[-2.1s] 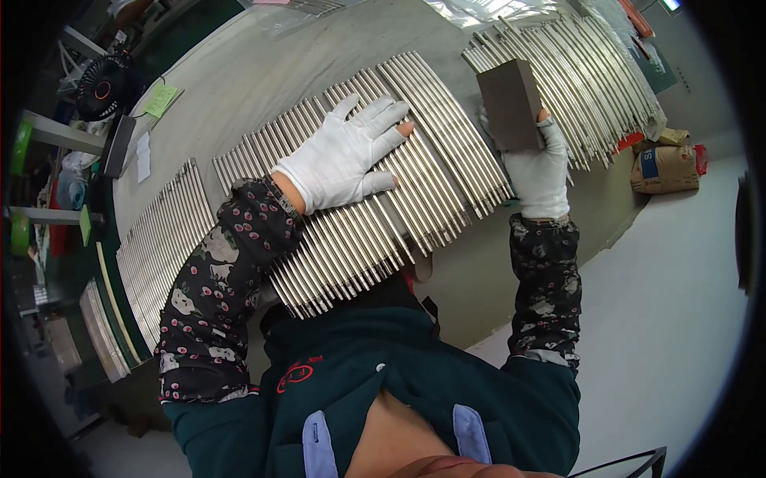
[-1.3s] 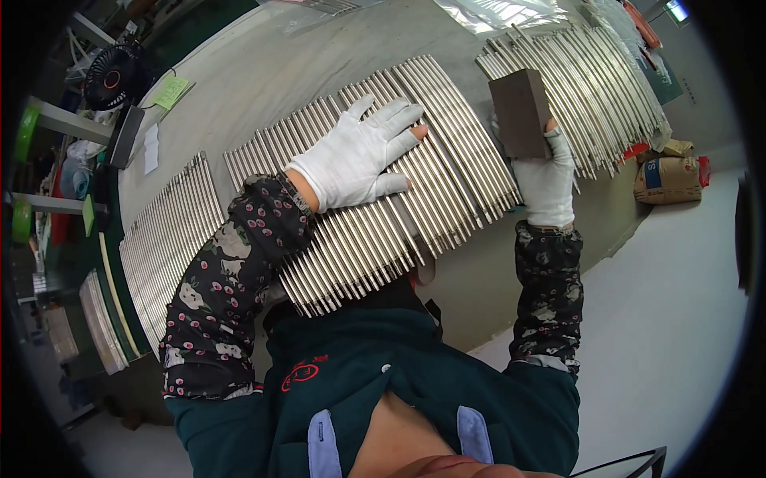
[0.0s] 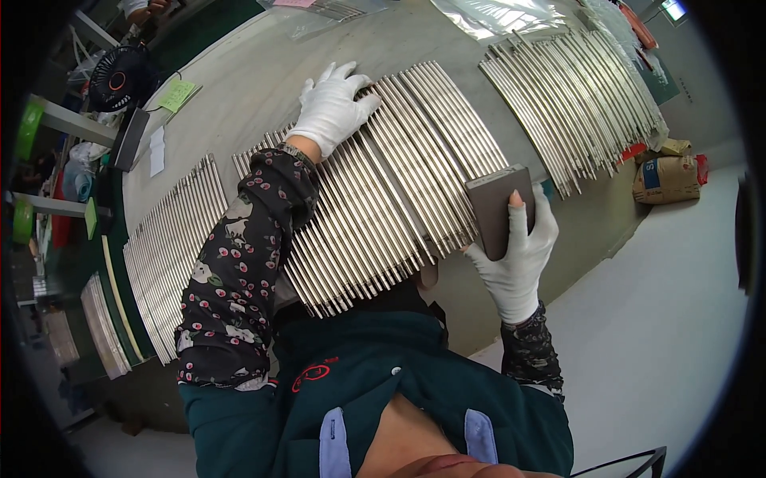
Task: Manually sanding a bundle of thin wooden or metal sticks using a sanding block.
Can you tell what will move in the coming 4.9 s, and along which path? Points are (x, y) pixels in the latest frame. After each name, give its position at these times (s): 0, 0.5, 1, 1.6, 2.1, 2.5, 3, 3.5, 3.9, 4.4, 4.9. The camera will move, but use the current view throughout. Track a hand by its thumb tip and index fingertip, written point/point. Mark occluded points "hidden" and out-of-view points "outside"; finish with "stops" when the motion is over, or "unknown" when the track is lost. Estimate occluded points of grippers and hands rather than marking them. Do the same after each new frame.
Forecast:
dark brown sanding block: (500, 210) (499, 211) (444, 213) (486, 175) (494, 177) (449, 212) (474, 199) (522, 208) (478, 211) (473, 212) (471, 214)
left hand: (377, 100)/(366, 84) (385, 76)/(377, 71) (390, 83)/(388, 84) (389, 84)/(387, 85) (387, 86)/(383, 87) (387, 89)/(384, 89) (384, 90)/(382, 90) (375, 97)/(354, 89) (386, 142)/(373, 91) (367, 120)/(342, 88) (361, 86)/(358, 85)
right hand: (467, 246)/(518, 187) (466, 240)/(518, 192) (438, 244)/(455, 188) (465, 207)/(485, 157) (479, 199)/(499, 153) (444, 246)/(449, 194) (463, 231)/(475, 182) (504, 234)/(529, 186) (466, 244)/(482, 189) (454, 255)/(479, 187) (451, 250)/(478, 191)

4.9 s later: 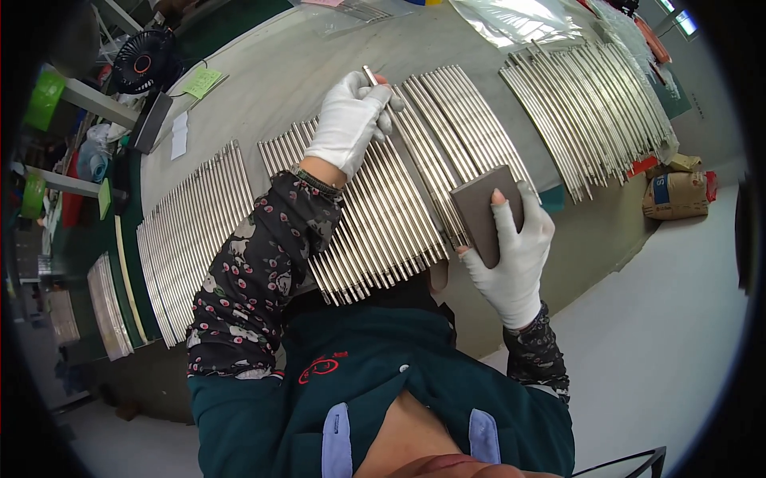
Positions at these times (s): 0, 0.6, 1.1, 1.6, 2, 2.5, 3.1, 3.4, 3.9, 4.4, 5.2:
dark brown sanding block: (488, 213) (482, 185) (472, 187) (459, 195) (483, 177) (480, 182) (439, 209) (482, 195) (519, 187) (569, 217) (567, 220)
thin shiny metal rod: (421, 155) (418, 159) (415, 159) (411, 161) (410, 159) (406, 164) (404, 163) (407, 161) (415, 160) (424, 171) hidden
left hand: (389, 84)/(385, 83) (380, 85)/(379, 86) (378, 86)/(377, 86) (372, 88)/(371, 85) (372, 91)/(373, 87) (364, 94)/(367, 89) (363, 93)/(368, 86) (366, 90)/(372, 84) (377, 88)/(377, 86) (408, 141)/(418, 102) (443, 143)/(448, 104)
right hand: (467, 248)/(497, 189) (468, 213)/(485, 163) (460, 218)/(475, 166) (450, 230)/(462, 177) (470, 205)/(487, 157) (468, 206)/(484, 158) (436, 246)/(439, 194) (469, 226)/(486, 176) (505, 213)/(526, 165) (547, 236)/(582, 197) (548, 235)/(580, 201)

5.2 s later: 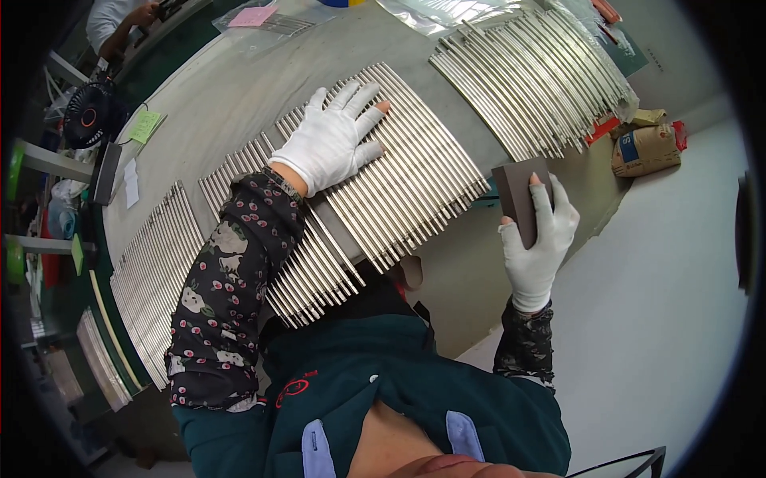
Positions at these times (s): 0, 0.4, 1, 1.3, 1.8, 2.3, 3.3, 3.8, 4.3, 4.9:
dark brown sanding block: (523, 200) (519, 192) (553, 193) (536, 196) (460, 203) (407, 181) (503, 199) (475, 224) (409, 271) (391, 274)
row of shiny metal rods: (356, 194) (352, 192) (331, 198) (336, 195) (340, 192) (338, 193) (335, 193) (347, 187) stops
left hand: (380, 145)/(380, 103) (402, 152)/(405, 107) (315, 235)/(316, 157) (311, 213)/(309, 149) (326, 166)/(334, 119) (325, 172)/(331, 122) (263, 201)/(266, 149) (281, 183)/(283, 136) (285, 179)/(287, 131) (295, 178)/(291, 131)
right hand: (506, 219)/(534, 177) (505, 216)/(529, 168) (533, 214)/(559, 175) (518, 216)/(545, 172) (452, 236)/(460, 181) (406, 211)/(406, 159) (489, 222)/(507, 172) (464, 251)/(477, 197) (409, 302)/(404, 252) (389, 299)/(380, 255)

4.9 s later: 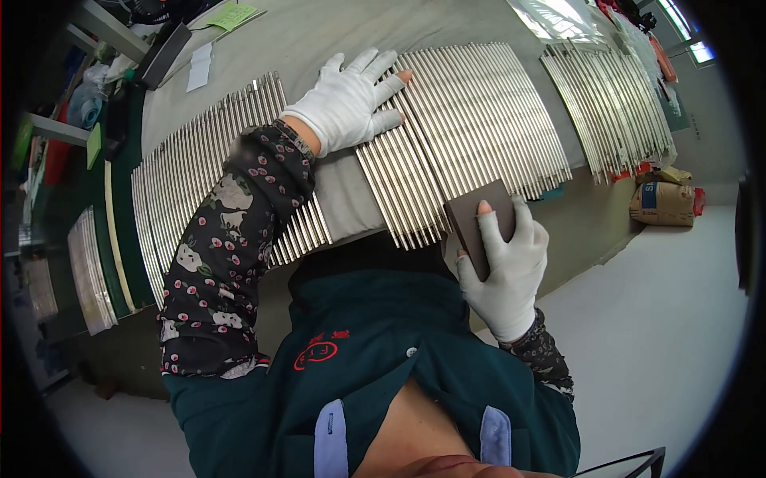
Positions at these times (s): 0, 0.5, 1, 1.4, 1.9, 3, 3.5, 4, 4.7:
dark brown sanding block: (481, 226) (502, 237) (482, 227) (466, 199) (499, 238) (502, 247) (508, 239) (503, 239) (477, 235)
right hand: (466, 251)/(481, 204) (488, 270)/(509, 220) (470, 258)/(489, 207) (454, 230)/(469, 177) (484, 268)/(506, 220) (488, 279)/(508, 230) (494, 267)/(518, 221) (491, 270)/(514, 220) (465, 269)/(482, 217)

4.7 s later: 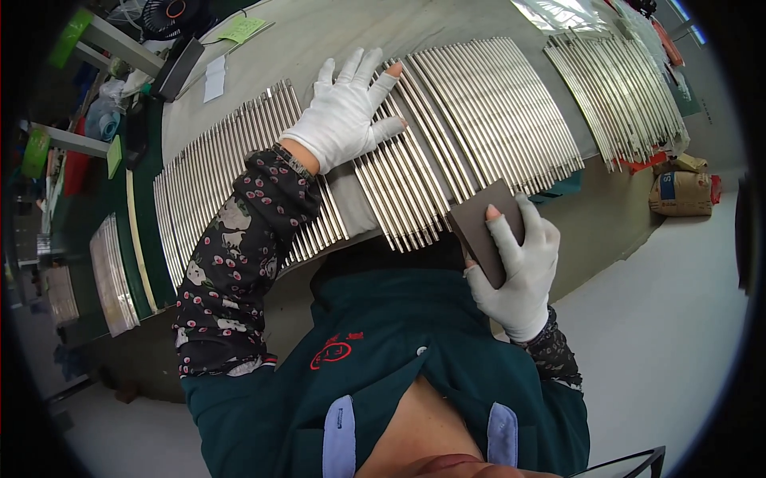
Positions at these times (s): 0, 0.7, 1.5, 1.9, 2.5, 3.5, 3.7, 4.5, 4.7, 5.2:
dark brown sanding block: (487, 229) (456, 207) (443, 200) (475, 228) (494, 250) (471, 254) (475, 257) (509, 213) (524, 201) (422, 228)
row of shiny metal rods: (451, 140) (451, 140) (445, 141) (447, 141) (455, 135) (456, 135) (458, 135) (463, 132) stops
left hand: (405, 126)/(401, 70) (402, 128)/(385, 72) (389, 128)/(374, 77) (390, 128)/(373, 74) (417, 115)/(403, 66) (387, 112)/(381, 66) (392, 108)/(386, 64) unknown
right hand: (477, 264)/(490, 211) (450, 240)/(457, 187) (444, 233)/(447, 179) (472, 263)/(476, 210) (488, 283)/(500, 231) (462, 288)/(473, 236) (468, 293)/(478, 241) (492, 240)/(510, 193) (511, 220)/(533, 176) (425, 272)/(419, 218)

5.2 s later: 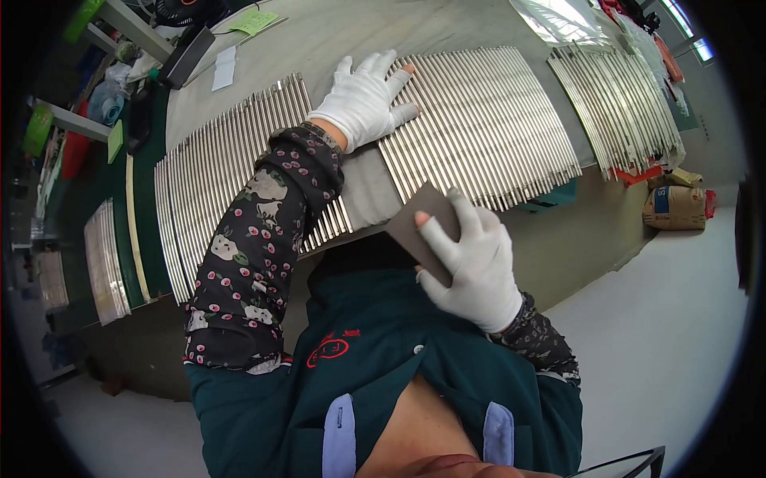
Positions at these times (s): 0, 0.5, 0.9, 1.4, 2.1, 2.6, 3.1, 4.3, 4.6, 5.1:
dark brown sanding block: (425, 231) (591, 115) (538, 138) (474, 237) (464, 218) (474, 243) (456, 202) (442, 203) (450, 208) (480, 235)
left hand: (412, 109)/(405, 65) (396, 118)/(390, 74) unknown
right hand: (426, 275)/(423, 221) (578, 123)/(601, 104) (526, 161)/(544, 116) (465, 274)/(478, 217) (454, 251)/(465, 194) (464, 279)/(476, 221) (450, 237)/(459, 179) (439, 233)/(445, 179) (449, 243)/(453, 186) (472, 272)/(483, 215)

